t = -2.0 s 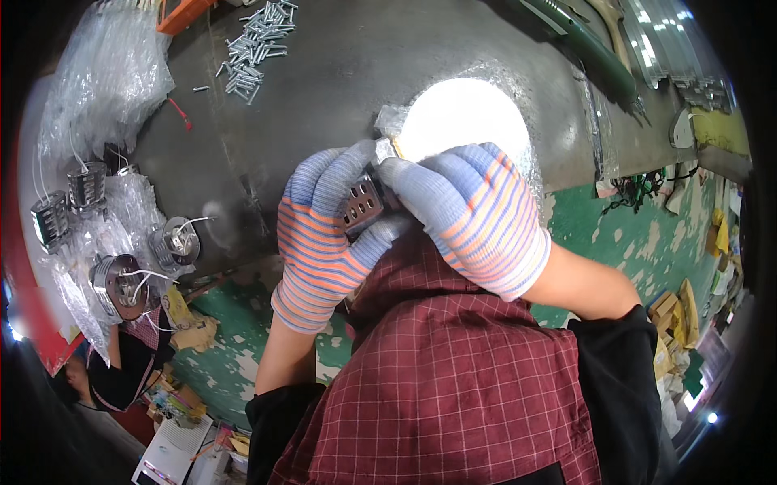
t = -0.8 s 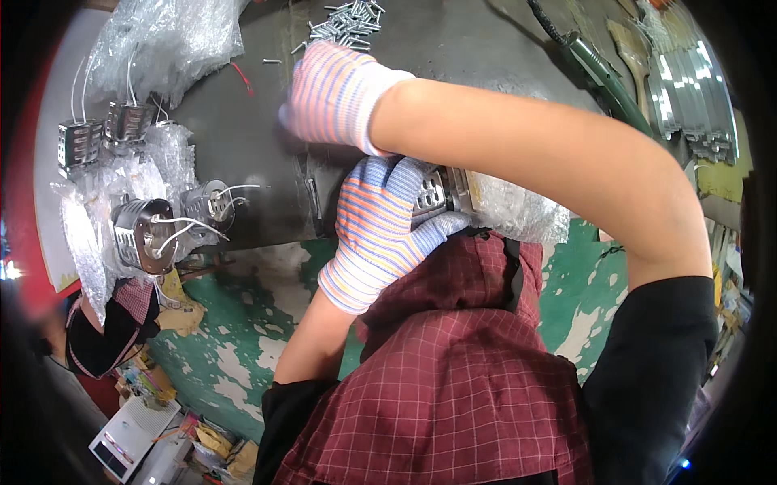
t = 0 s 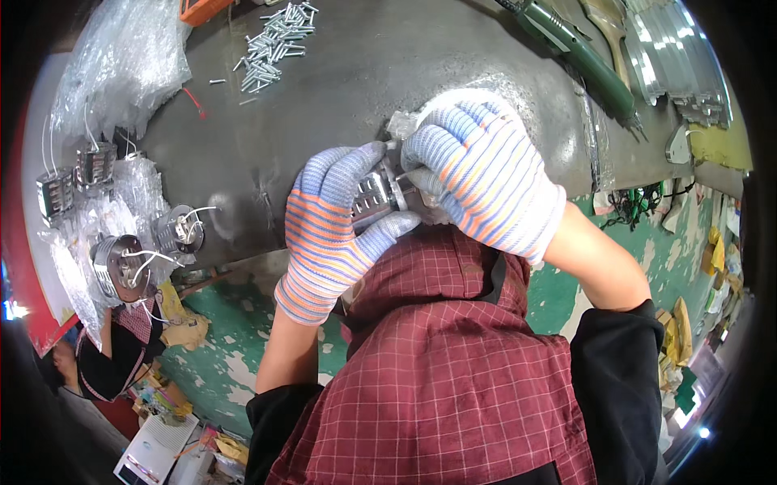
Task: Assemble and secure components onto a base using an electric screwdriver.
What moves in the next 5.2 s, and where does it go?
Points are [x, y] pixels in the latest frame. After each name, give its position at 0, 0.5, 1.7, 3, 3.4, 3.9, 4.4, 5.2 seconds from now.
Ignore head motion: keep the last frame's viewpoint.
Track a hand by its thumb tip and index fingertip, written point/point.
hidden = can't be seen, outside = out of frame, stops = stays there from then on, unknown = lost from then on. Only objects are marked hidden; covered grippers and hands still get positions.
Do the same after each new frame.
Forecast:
bubble-wrapped metal assembly with slotted base: [413, 164] [438, 148] [445, 154] [439, 161] stops
green electric screwdriver: [583, 61] [583, 61] [605, 175] [546, 153] [544, 153] [541, 154] [547, 140] [541, 136]
small silver screw: hidden hidden [393, 151] [397, 169] [393, 170] [393, 170] [398, 167] [393, 173]
small silver screw: [402, 177] hidden hidden [402, 192] [400, 194] [399, 195] hidden hidden
right hand: [424, 176]/[417, 152] [413, 181]/[398, 151] [697, 125]/[652, 79] [614, 111]/[592, 107] [599, 113]/[588, 109] [597, 117]/[587, 105] [603, 106]/[590, 99] [586, 96]/[575, 87]

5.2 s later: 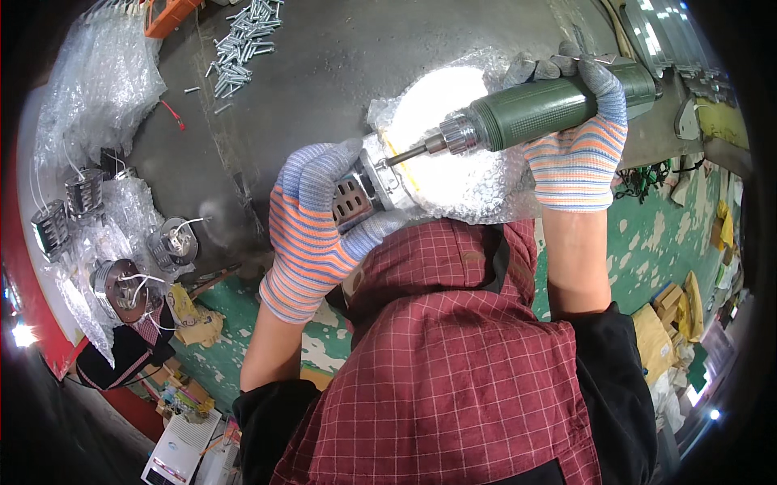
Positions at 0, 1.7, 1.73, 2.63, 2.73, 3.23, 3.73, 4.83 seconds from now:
bubble-wrapped metal assembly with slotted base: [427, 153] [390, 126] [389, 124] [428, 144] [435, 176] [425, 145] [426, 149] [409, 134]
green electric screwdriver: [540, 113] [573, 17] stops
left hand: [393, 220]/[348, 148] [298, 190]/[310, 174] [288, 189]/[295, 170] [388, 210]/[404, 152] [388, 208]/[401, 151] [392, 208]/[405, 149] [390, 214]/[406, 151] [381, 224]/[337, 153]
right hand: [589, 68]/[576, 58] [388, 195]/[390, 145] [390, 190]/[394, 145] [403, 103]/[407, 69] [286, 89]/[297, 63] [298, 41]/[296, 28] [340, 15]/[342, 2] [394, 208]/[378, 181]

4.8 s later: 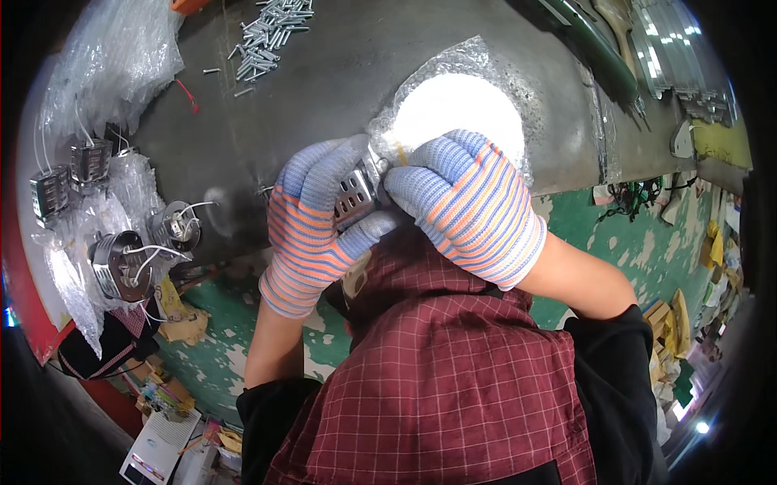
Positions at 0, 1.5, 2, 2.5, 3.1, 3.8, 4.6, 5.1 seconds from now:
bubble-wrapped metal assembly with slotted base: [431, 136] [433, 161] [419, 132] [419, 130] [430, 119] [446, 143] [437, 142] [431, 142]
green electric screwdriver: [589, 51] [589, 51] [589, 51] [589, 51] [589, 51] [582, 12] [554, 134] [544, 134]
small silver screw: hidden [367, 54] [380, 164] hidden hidden hidden hidden [380, 161]
right hand: [413, 204]/[400, 177] [392, 56]/[384, 41] [408, 172]/[400, 146] [411, 177]/[391, 139] [404, 172]/[393, 148] [582, 37]/outside [622, 102]/[606, 90] [604, 96]/[586, 83]

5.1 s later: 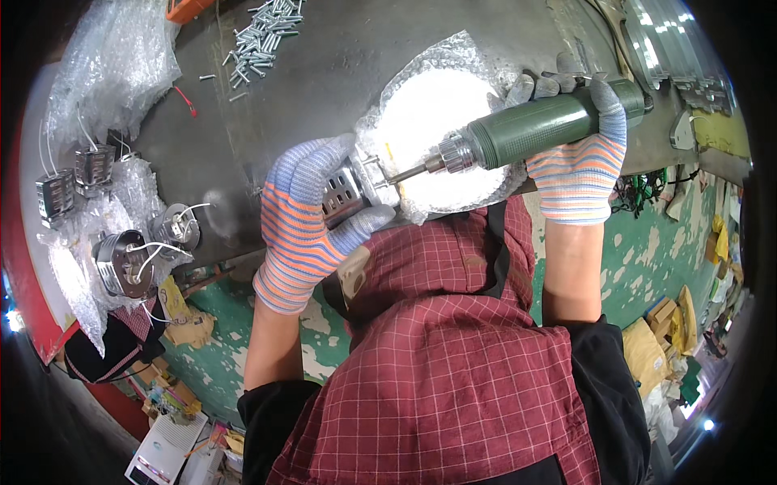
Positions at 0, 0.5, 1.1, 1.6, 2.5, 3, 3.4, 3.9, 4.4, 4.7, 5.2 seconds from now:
green electric screwdriver: [537, 127] [534, 130] [542, 122] [534, 117] [535, 117] [530, 112] [524, 106] [526, 112] [535, 135] stops
left hand: [386, 216]/[345, 147] [388, 218]/[348, 148] [386, 216]/[348, 146] [386, 215]/[357, 146] [386, 216]/[370, 151] [393, 223]/[355, 144] [393, 225]/[356, 145] [399, 225]/[344, 139] [387, 220]/[326, 147] stops
right hand: [596, 86]/[577, 73] [584, 90]/[572, 80] [594, 83]/[584, 77] [588, 79]/[579, 70] [590, 79]/[580, 71] [575, 67]/[566, 62] [567, 59]/[554, 49] [582, 70]/[565, 54] [588, 97]/[573, 78] [586, 93]/[570, 77] [581, 93]/[566, 80]

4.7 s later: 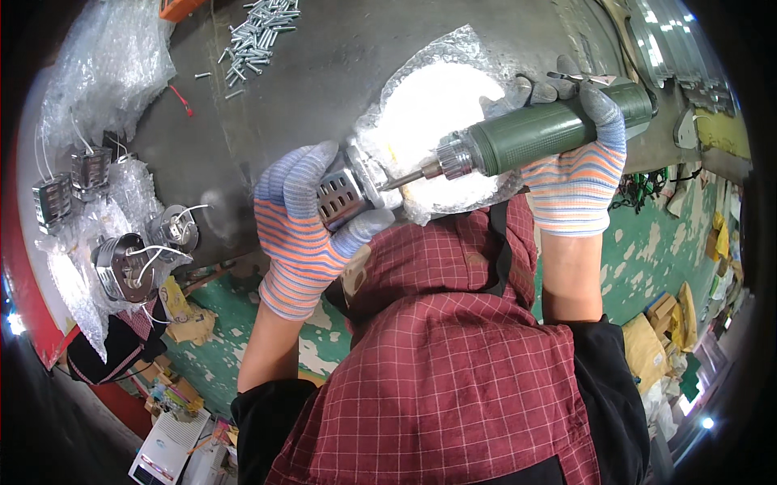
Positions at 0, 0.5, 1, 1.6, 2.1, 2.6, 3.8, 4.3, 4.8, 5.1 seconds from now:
bubble-wrapped metal assembly with slotted base: [419, 137] [418, 139] [422, 135] [436, 122] [424, 123] [424, 122] [419, 124] [435, 126] [443, 119] [418, 140]
green electric screwdriver: [537, 133] [535, 129] [533, 117] [597, 161] [551, 113] [538, 100] [518, 85] [593, 54] [590, 38] [590, 38]
left hand: [390, 219]/[328, 146] [388, 216]/[325, 147] [384, 217]/[331, 144] [333, 169]/[357, 188] [396, 211]/[323, 139] [403, 207]/[337, 141] [396, 215]/[338, 145] [381, 215]/[331, 149] [389, 205]/[344, 140] [358, 188]/[345, 149]
right hand: [593, 92]/[577, 75] [588, 92]/[573, 78] [593, 76]/[573, 59] [683, 138]/[649, 108] [625, 73]/[599, 64] [578, 51]/[557, 36] [561, 43]/[543, 29] [603, 5]/[576, 6] [505, 124]/[493, 89] [434, 201]/[382, 96]

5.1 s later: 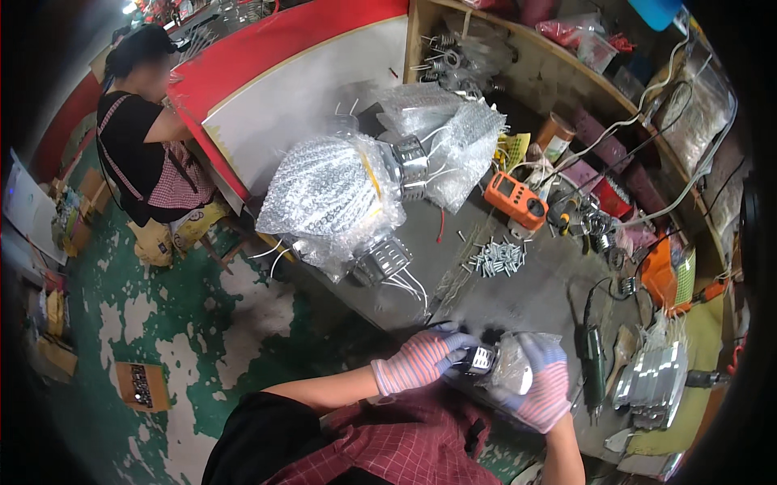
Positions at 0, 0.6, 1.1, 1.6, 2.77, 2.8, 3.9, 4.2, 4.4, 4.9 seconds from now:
bubble-wrapped metal assembly with slotted base: [506, 363] [443, 229] [285, 150] [313, 160] hidden hidden [476, 188] stops
bubble-wrapped metal assembly with white wires: hidden hidden hidden hidden hidden hidden [668, 281] [669, 282] [664, 287] [528, 331]
left hand: [466, 359]/[478, 340] [375, 337]/[351, 319] [355, 233]/[323, 191] [355, 224]/[333, 185] [485, 368]/[489, 356] [486, 367]/[489, 356] [486, 371]/[488, 361] [486, 370]/[488, 359] [525, 362]/[536, 325] [509, 347]/[516, 304]
right hand: [494, 389]/[521, 338] [399, 217]/[431, 108] [303, 160]/[319, 114] [366, 176]/[363, 142] [649, 280]/[653, 278] [652, 284]/[657, 285] [663, 285]/[671, 286] [672, 285]/[681, 279] [668, 310]/[681, 289] [560, 347]/[562, 324]

